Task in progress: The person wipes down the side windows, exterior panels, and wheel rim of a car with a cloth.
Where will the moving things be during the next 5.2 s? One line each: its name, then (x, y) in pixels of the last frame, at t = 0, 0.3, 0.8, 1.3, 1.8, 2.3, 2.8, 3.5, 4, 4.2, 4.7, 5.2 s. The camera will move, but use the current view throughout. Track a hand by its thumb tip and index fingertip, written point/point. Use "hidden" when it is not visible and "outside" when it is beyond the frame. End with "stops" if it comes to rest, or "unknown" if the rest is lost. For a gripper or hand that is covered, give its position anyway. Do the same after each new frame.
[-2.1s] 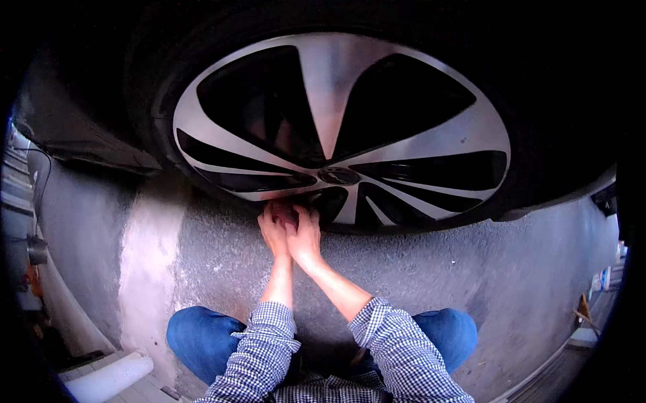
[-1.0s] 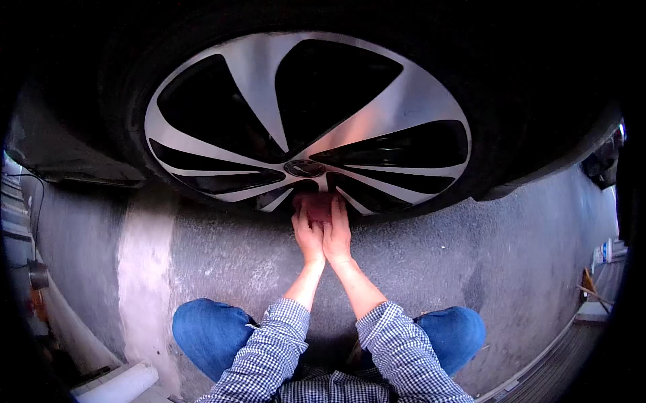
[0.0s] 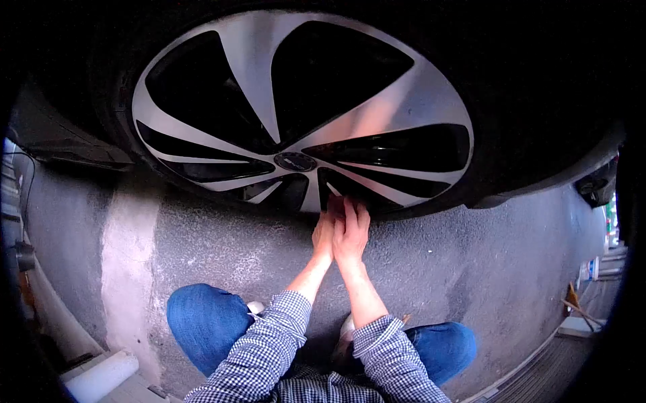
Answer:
maroon cleaning cloth: (337, 207) (342, 214) (308, 205) (302, 213) (400, 222) (322, 217) (318, 223) (283, 180) (248, 204) (253, 205) (270, 197) (259, 204)
left hand: (342, 215)/(336, 204) (336, 219)/(332, 215) (303, 219)/(289, 201) (305, 216)/(290, 207) (383, 231)/(380, 214) (308, 225)/(310, 213) (315, 222)/(305, 209) (271, 191)/(255, 173) (229, 211)/(221, 193) (242, 210)/(231, 193) (262, 208)/(247, 187) (249, 211)/(247, 195)
right hand: (340, 219)/(345, 200) (344, 226)/(349, 207) (319, 221)/(327, 203) (312, 222)/(318, 205) (397, 230)/(408, 221) (325, 218)/(330, 211) (328, 218)/(319, 213) (287, 201)/(316, 176) (259, 213)/(271, 198) (269, 209)/(273, 207) (273, 203)/(286, 187) (267, 211)/(273, 200)

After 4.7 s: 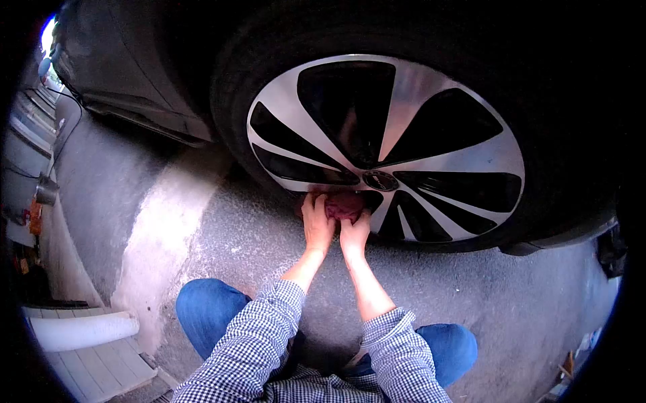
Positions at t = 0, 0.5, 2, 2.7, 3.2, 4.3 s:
maroon cleaning cloth: (341, 207) (324, 212) (319, 113) (322, 164) (296, 164) (390, 197)
left hand: (330, 215)/(323, 193) (316, 216)/(318, 200) (295, 129)/(270, 92) (305, 182)/(294, 153) (303, 167)/(282, 156) (380, 210)/(377, 178)
right hand: (344, 212)/(357, 201) (330, 219)/(336, 211) (340, 152)/(365, 108) (335, 186)/(348, 157) (319, 189)/(314, 167) (389, 213)/(407, 195)

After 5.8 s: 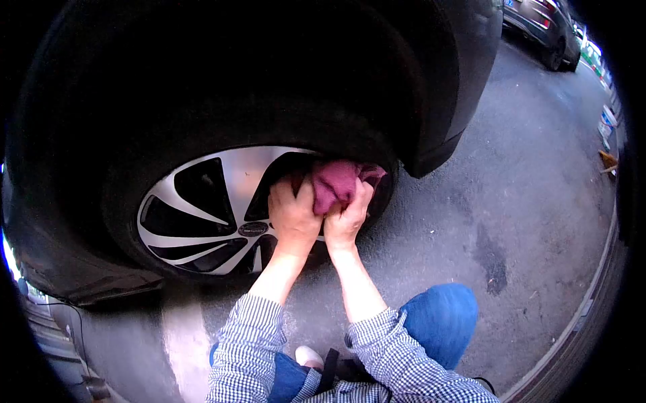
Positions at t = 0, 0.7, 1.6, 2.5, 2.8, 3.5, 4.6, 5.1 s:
maroon cleaning cloth: (337, 184) (268, 246) (353, 210) (279, 262) (241, 245) (210, 264) (285, 272) (259, 270)
left hand: (318, 199)/(309, 177) (258, 254)/(246, 241) (343, 222)/(339, 209) (277, 271)/(265, 266) (248, 248)/(228, 248) (215, 260)/(195, 259) (290, 282)/(274, 273) (258, 271)/(243, 265)
right hand: (338, 197)/(352, 176) (276, 254)/(282, 236) (348, 211)/(362, 201) (290, 269)/(291, 258) (257, 245)/(253, 229) (228, 266)/(224, 258) (294, 277)/(297, 267) (266, 269)/(265, 263)

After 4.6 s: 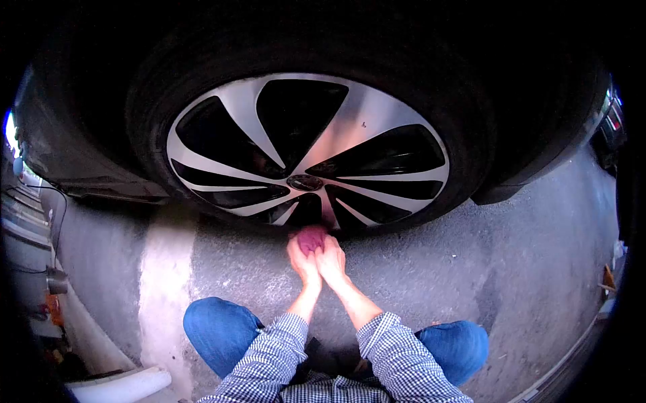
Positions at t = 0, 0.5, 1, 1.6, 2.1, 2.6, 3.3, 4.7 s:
maroon cleaning cloth: (310, 239) (281, 225) (352, 214) (353, 213) (295, 201) (325, 168) (242, 148) (283, 138)
left hand: (310, 251)/(298, 236) (281, 226)/(266, 213) (350, 225)/(325, 201) (357, 223)/(337, 202) (308, 206)/(287, 187) (314, 188)/(286, 153) (241, 172)/(199, 146) (278, 166)/(232, 132)
right hand: (318, 248)/(323, 238) (290, 227)/(290, 220) (362, 226)/(373, 209) (358, 219)/(362, 208) (308, 203)/(308, 182) (330, 191)/(347, 156) (272, 162)/(260, 120) (300, 157)/(302, 107)

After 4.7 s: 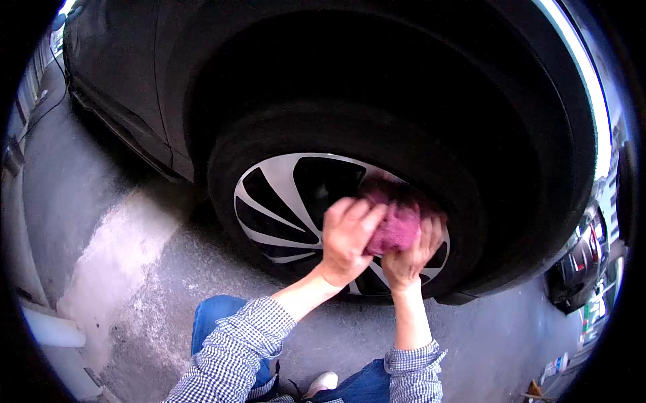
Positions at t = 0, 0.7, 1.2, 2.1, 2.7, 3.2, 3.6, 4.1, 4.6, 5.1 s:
maroon cleaning cloth: (394, 222) (298, 183) (403, 235) (388, 261) (392, 268) (371, 260) (404, 286) (377, 278) (386, 295) (406, 293)
left hand: (379, 235)/(383, 206) (296, 196)/(279, 169) (393, 245)/(394, 219) (381, 269)/(385, 249) (386, 272)/(391, 252) (370, 264)/(371, 246) (394, 290)/(403, 275) (368, 282)/(371, 263) (374, 305)/(387, 295) (396, 296)/(408, 286)
right hand: (385, 233)/(410, 210) (319, 200)/(323, 180) (390, 236)/(412, 227) (377, 267)/(401, 254) (385, 271)/(403, 263) (379, 266)/(387, 256) (397, 282)/(410, 280) (376, 279)/(387, 271) (380, 294)/(392, 291) (399, 294)/(406, 286)

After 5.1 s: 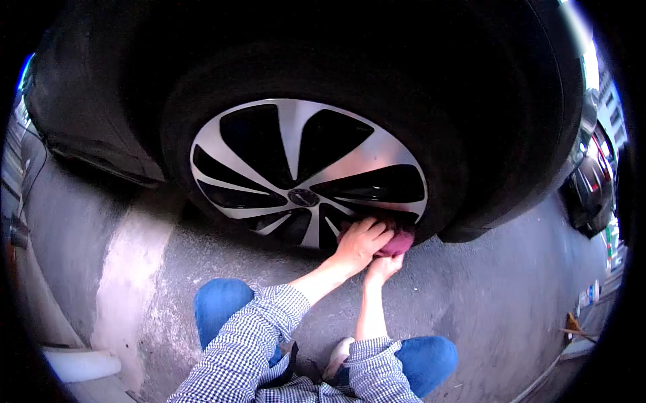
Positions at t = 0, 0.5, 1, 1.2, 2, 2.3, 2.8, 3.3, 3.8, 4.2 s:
maroon cleaning cloth: (394, 240) (389, 245) (229, 168) (195, 169) (206, 166) (231, 196) (220, 205) (283, 214) (231, 220) (291, 226)
left hand: (379, 246)/(391, 232) (374, 253)/(384, 241) (217, 190)/(198, 161) (204, 176)/(182, 170) (226, 167)/(196, 167) (239, 200)/(225, 198) (224, 205)/(211, 199) (278, 223)/(266, 206) (237, 218)/(230, 211) (286, 240)/(271, 221)
right hand: (388, 242)/(395, 233) (389, 248)/(391, 237) (257, 191)/(251, 161) (211, 187)/(207, 166) (222, 176)/(209, 152) (246, 207)/(239, 190) (236, 215)/(231, 199) (300, 226)/(296, 207) (247, 222)/(236, 205) (302, 238)/(307, 220)

